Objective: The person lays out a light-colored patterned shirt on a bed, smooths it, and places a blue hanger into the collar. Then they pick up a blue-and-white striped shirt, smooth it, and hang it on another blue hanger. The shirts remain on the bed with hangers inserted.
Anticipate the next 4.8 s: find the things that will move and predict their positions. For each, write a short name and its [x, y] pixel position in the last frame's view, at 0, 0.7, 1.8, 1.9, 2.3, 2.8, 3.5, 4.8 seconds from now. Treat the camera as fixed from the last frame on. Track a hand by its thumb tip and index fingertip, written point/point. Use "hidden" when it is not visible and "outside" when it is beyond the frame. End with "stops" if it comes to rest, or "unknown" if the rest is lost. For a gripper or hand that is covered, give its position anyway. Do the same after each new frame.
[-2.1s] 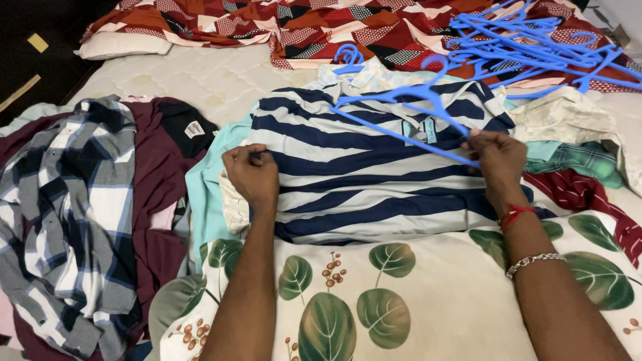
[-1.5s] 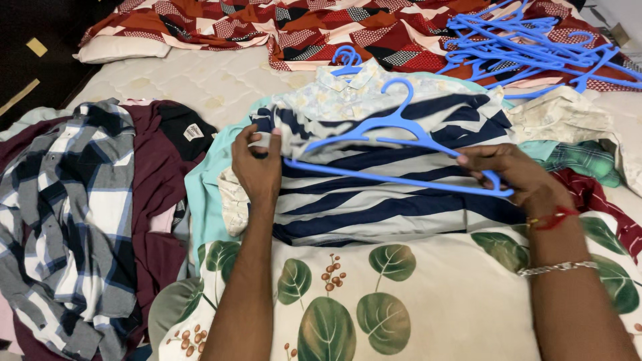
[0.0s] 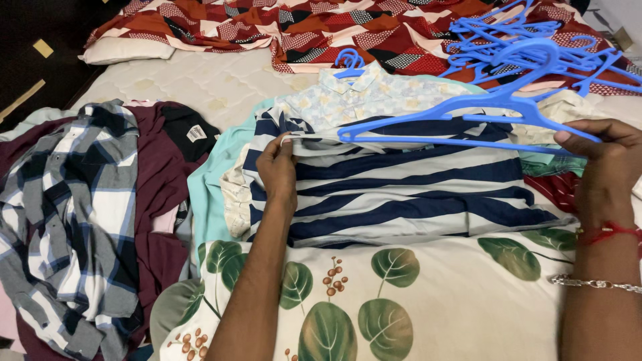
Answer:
blue plastic hanger: [492, 115] [439, 128] [397, 132] [387, 132] [386, 138] [388, 141] [406, 139] [425, 125]
left hand: [288, 138]/[294, 133] [296, 128]/[301, 135] [333, 129]/[326, 122] [345, 133]/[341, 126] [323, 143]/[318, 132] [357, 143]/[353, 135] [327, 150]/[326, 136] [346, 151]/[327, 142]
right hand: [557, 142]/[567, 129] [507, 141]/[516, 134] [462, 143]/[473, 133] [446, 148]/[455, 139] [451, 153]/[458, 145] [446, 157]/[452, 149] [468, 153]/[485, 151] [487, 140]/[503, 141]

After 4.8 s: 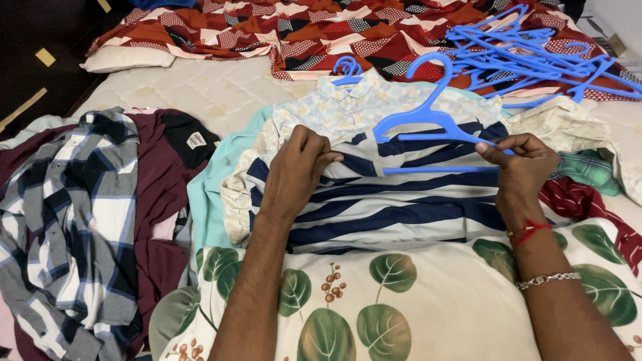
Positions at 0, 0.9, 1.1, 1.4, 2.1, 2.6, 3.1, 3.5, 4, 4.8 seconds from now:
blue plastic hanger: [421, 132] [366, 94] [372, 97] [403, 114] [375, 124] [356, 127] [350, 143] [350, 145] [357, 153] [344, 143]
left hand: [343, 158]/[325, 149] [306, 131]/[300, 122] [319, 132]/[311, 126] [339, 144]/[336, 132] [314, 144]/[309, 131] [301, 146]/[292, 137] [322, 154]/[309, 147] [320, 151]/[311, 140] [327, 165]/[322, 149] [305, 148]/[305, 129]
right hand: [482, 146]/[497, 147] [495, 147]/[490, 145] [424, 164]/[437, 151] [387, 183]/[399, 157] [467, 144]/[464, 135] [506, 129]/[482, 131] [467, 142]/[473, 136] [459, 157]/[461, 142] [454, 146]/[446, 124] [443, 157]/[447, 148]

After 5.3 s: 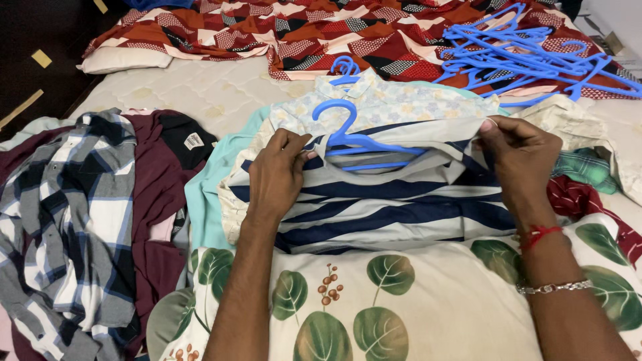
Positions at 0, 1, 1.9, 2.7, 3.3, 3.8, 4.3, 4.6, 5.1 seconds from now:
navy-and-white striped T-shirt: [386, 196] [381, 213] [383, 208] [382, 217] [380, 216] [373, 209] [386, 209] [386, 209] [382, 206]
blue plastic hanger: [346, 148] [369, 140] [373, 138] [392, 182] [375, 141] [367, 152] [373, 143] [376, 137] [374, 126]
left hand: [309, 154]/[309, 138] [308, 141]/[308, 126] [306, 152]/[304, 139] [331, 178]/[336, 163] [315, 154]/[307, 142] [283, 133]/[277, 126] [315, 161]/[300, 129] [293, 157]/[284, 148] [280, 143]/[275, 142]
right hand: [484, 125]/[485, 121] [439, 159]/[444, 142] [478, 138]/[478, 134] [456, 128]/[448, 146] [429, 164]/[430, 151] [431, 171]/[438, 164] [444, 160]/[449, 149] [452, 153]/[453, 145] [464, 139]/[457, 147]

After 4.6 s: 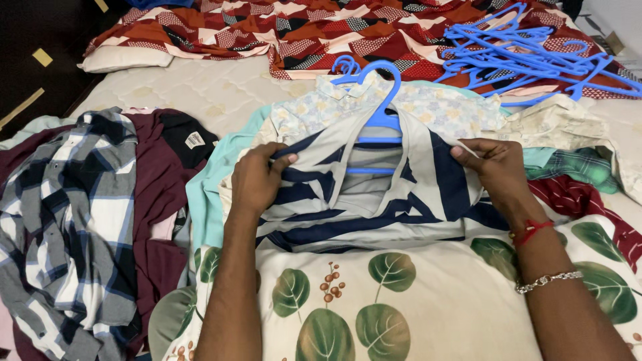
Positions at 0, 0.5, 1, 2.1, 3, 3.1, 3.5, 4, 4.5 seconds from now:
navy-and-white striped T-shirt: [386, 209] [382, 205] [380, 200] [381, 197] [382, 199] [382, 196] [379, 196] [368, 196] [373, 189]
blue plastic hanger: [377, 136] [375, 125] [375, 116] [369, 111] [367, 110] [371, 108] [361, 114] [355, 107] [347, 105]
left hand: [294, 156]/[285, 147] [281, 143]/[276, 141] [271, 140]/[271, 135] [259, 143]/[267, 152] [249, 137]/[246, 132] [240, 134]/[237, 128] [220, 129]/[222, 127] [217, 129]/[218, 125] [209, 130]/[211, 127]
right hand: [453, 152]/[453, 144] [465, 139]/[458, 146] [471, 139]/[462, 141] [506, 127]/[503, 154] [516, 128]/[519, 148] [521, 125]/[520, 143] [480, 169]/[499, 129] [439, 174]/[465, 126] [479, 156]/[463, 138]

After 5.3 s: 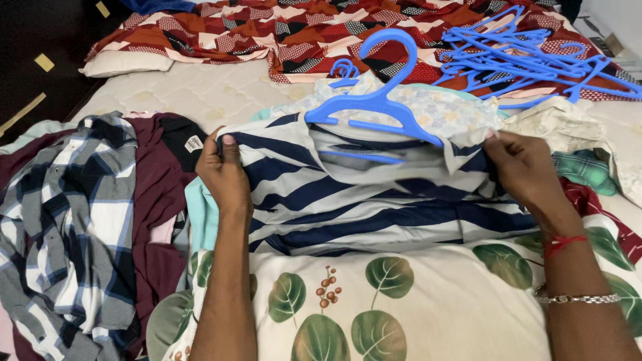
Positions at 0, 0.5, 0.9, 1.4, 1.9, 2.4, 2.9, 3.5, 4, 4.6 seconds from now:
navy-and-white striped T-shirt: [376, 196] [392, 198] [402, 191] [389, 159] [394, 165] [390, 199] [387, 191] [386, 207] [377, 193] [383, 174]
blue plastic hanger: [373, 120] [422, 115] [470, 110] [510, 75] [498, 81] [442, 121] [377, 119] [365, 148] [357, 121] [355, 86]
left hand: [230, 132]/[232, 127] [270, 142]/[265, 136] [277, 222]/[260, 198] [206, 153]/[200, 133] [193, 179]/[182, 164] [307, 169]/[293, 180] [270, 155]/[275, 168] [298, 204]/[288, 188] [289, 179]/[279, 156] [297, 129]/[280, 115]
right hand: [490, 140]/[480, 154] [530, 123]/[525, 157] [580, 138]/[574, 157] [587, 136]/[588, 159] [581, 145]/[583, 160] [541, 139]/[535, 148] [536, 129]/[505, 122] [469, 169]/[483, 173] [456, 145]/[463, 139] [449, 103]/[459, 107]

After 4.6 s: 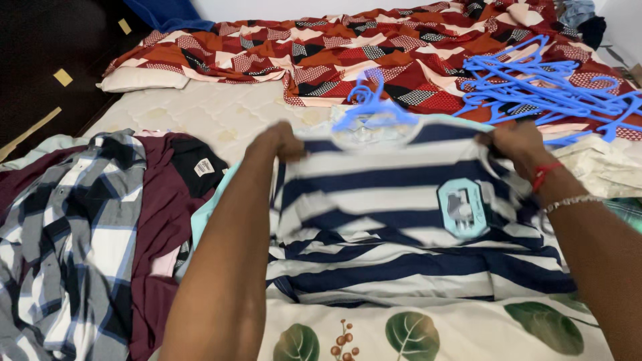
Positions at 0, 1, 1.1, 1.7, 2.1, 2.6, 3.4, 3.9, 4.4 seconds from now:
blue plastic hanger: [375, 117] [360, 114] stops
left hand: [309, 158]/[290, 142] [266, 189]/[247, 184] [263, 194]/[244, 187] [234, 197]/[233, 196] [258, 202]/[245, 199] [222, 192]/[220, 197] [228, 200]/[220, 201] [237, 186]/[227, 186] [337, 246]/[339, 232]
right hand: [477, 136]/[488, 140] [514, 184]/[521, 183] [522, 180]/[521, 186] [538, 185]/[550, 188] [570, 173]/[578, 162] [550, 174]/[558, 182] [540, 191]/[538, 192] [580, 188]/[578, 178] [552, 184]/[550, 182]

